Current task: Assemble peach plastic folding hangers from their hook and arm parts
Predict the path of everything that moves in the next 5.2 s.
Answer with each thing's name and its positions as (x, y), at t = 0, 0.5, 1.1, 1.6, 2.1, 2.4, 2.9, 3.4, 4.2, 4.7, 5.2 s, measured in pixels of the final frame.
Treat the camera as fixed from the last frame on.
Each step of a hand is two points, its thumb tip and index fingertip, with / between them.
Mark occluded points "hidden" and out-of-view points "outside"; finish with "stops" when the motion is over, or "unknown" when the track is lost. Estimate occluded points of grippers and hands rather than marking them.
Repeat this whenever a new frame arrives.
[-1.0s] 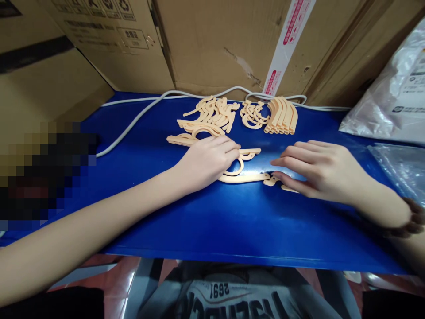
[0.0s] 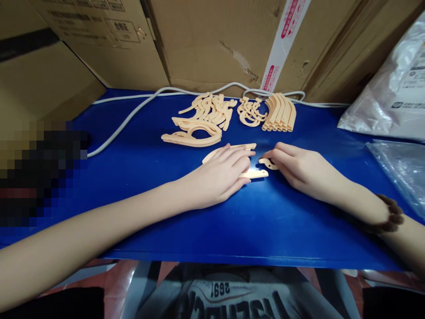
small peach hanger end piece: (271, 164) (272, 159) (274, 167) (273, 168) (273, 170) (273, 171) (275, 173) (275, 174) (277, 174) (277, 175) (278, 178)
right hand: (273, 162)/(262, 161) (273, 160)/(267, 165) (271, 169)/(274, 179) (270, 171)/(259, 168) (269, 173)/(263, 163) (269, 173)/(262, 162) (269, 175)/(259, 164) (268, 176)/(259, 165) (268, 176)/(258, 164) (267, 178)/(258, 166) (267, 183)/(260, 173)

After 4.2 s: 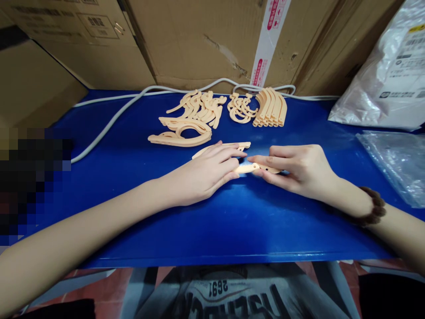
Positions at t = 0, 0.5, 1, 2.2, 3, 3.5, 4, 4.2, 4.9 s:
peach folding hanger: (229, 159) (230, 160) (230, 163) (234, 169) (230, 174) (232, 170) (230, 171) stops
small peach hanger end piece: (268, 169) (269, 171) (270, 173) (272, 186) (264, 171) (259, 162) (244, 174) (241, 180) (237, 177)
left hand: (240, 175)/(245, 172) (239, 176)/(242, 175) (239, 180)/(240, 180) (241, 189)/(244, 188) (231, 170)/(245, 156) (232, 168)/(246, 155) (232, 166)/(242, 155) stops
right hand: (260, 171)/(249, 160) (259, 173)/(250, 162) (258, 178)/(252, 169) (258, 191)/(262, 192) (261, 211)/(267, 206) (258, 196)/(260, 162) (250, 205)/(250, 186) (248, 210)/(249, 196) (250, 203)/(229, 192)

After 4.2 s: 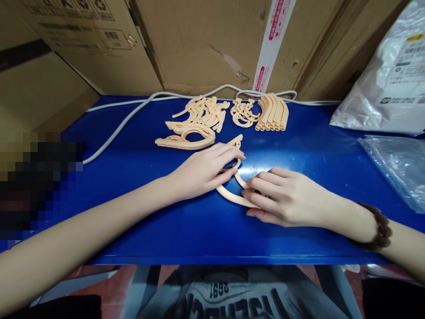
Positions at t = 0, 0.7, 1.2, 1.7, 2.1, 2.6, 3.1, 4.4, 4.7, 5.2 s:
peach folding hanger: (232, 175) (231, 175) (237, 173) (240, 172) (246, 173) (242, 175) (242, 166) (187, 130) stops
small peach hanger end piece: (242, 183) (239, 180) (237, 179) (241, 179) (254, 177) hidden hidden hidden hidden hidden
left hand: (236, 169)/(245, 160) (236, 169)/(245, 161) (229, 168)/(247, 162) (227, 166)/(249, 159) (229, 171)/(249, 153) (243, 194)/(245, 151) (242, 183)/(250, 144) (184, 143)/(191, 102) (184, 143)/(191, 106) (187, 144)/(191, 111)
right hand: (250, 212)/(250, 198) (252, 206)/(231, 194) (262, 180)/(244, 172) (262, 172)/(248, 161) (260, 168)/(254, 151) (252, 193)/(240, 162) (260, 161)/(260, 152) (257, 162)/(257, 162) stops

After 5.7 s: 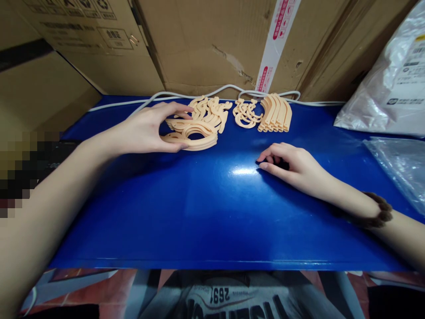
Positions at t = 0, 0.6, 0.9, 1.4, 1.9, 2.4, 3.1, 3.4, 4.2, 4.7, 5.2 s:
peach plastic hook: hidden hidden hidden hidden hidden (256, 108) (256, 114) (249, 156) (242, 164) stops
left hand: (190, 142)/(193, 111) (192, 147)/(192, 113) (205, 146)/(204, 105) (230, 193)/(242, 166) (231, 192)/(242, 166) (231, 193)/(242, 166) (240, 171)/(246, 142) (241, 166)/(251, 143) (236, 171)/(246, 156) stops
right hand: (260, 166)/(259, 164) (260, 166)/(259, 164) (261, 166)/(260, 164) (261, 166)/(259, 164) (261, 158)/(259, 156) (255, 112)/(261, 113) (258, 127)/(258, 128) (254, 170)/(255, 172) (253, 166)/(257, 165) (296, 126)/(288, 121) (291, 133)/(290, 126)

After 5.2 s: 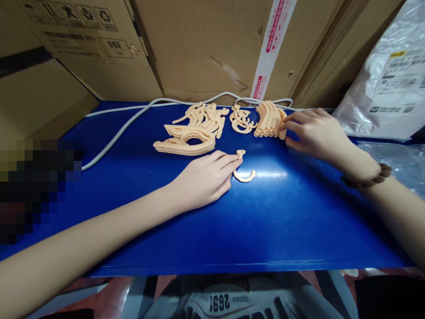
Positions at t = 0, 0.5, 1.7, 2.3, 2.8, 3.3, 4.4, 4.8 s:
peach plastic hook: (239, 168) (241, 169) (266, 224) (246, 163) (262, 138) (267, 138) (259, 151) (262, 146)
curved peach hanger arm: (283, 123) (280, 139) (264, 175) (253, 184) (261, 177) hidden (212, 169) (221, 171)
left hand: (232, 174)/(243, 161) (235, 183)/(239, 175) (259, 238)/(264, 240) (242, 183)/(242, 180) (248, 203)/(268, 183) (244, 183)/(222, 180) (231, 173)/(231, 172) (240, 174)/(240, 167)
right hand: (285, 137)/(283, 131) (278, 144)/(276, 142) (249, 195)/(229, 189) (259, 165)/(259, 159) (258, 154)/(265, 162) (260, 142)/(254, 153) (255, 162)/(252, 133) (258, 156)/(256, 131)

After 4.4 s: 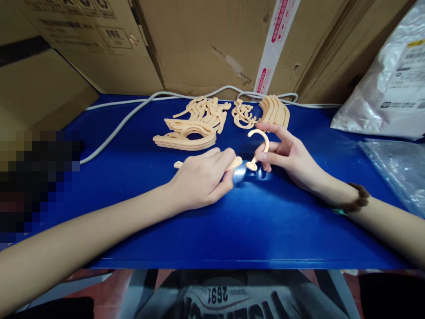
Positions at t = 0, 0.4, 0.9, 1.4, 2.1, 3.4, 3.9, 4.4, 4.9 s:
curved peach hanger arm: (212, 165) (222, 166) (225, 169) (226, 170) (218, 172) stops
left hand: (232, 169)/(232, 168) (242, 170)/(242, 163) (243, 174)/(243, 166) (243, 177)/(244, 167) (242, 180)/(245, 167) (242, 179)/(243, 165) (241, 180)/(246, 163) (241, 178)/(243, 163) (239, 176)/(244, 164)
right hand: (257, 157)/(255, 128) (261, 151)/(259, 126) (262, 152)/(257, 126) (261, 156)/(258, 130) (260, 163)/(254, 137) (266, 152)/(252, 132) (265, 152)/(251, 134) (264, 153)/(250, 134) (266, 146)/(255, 128)

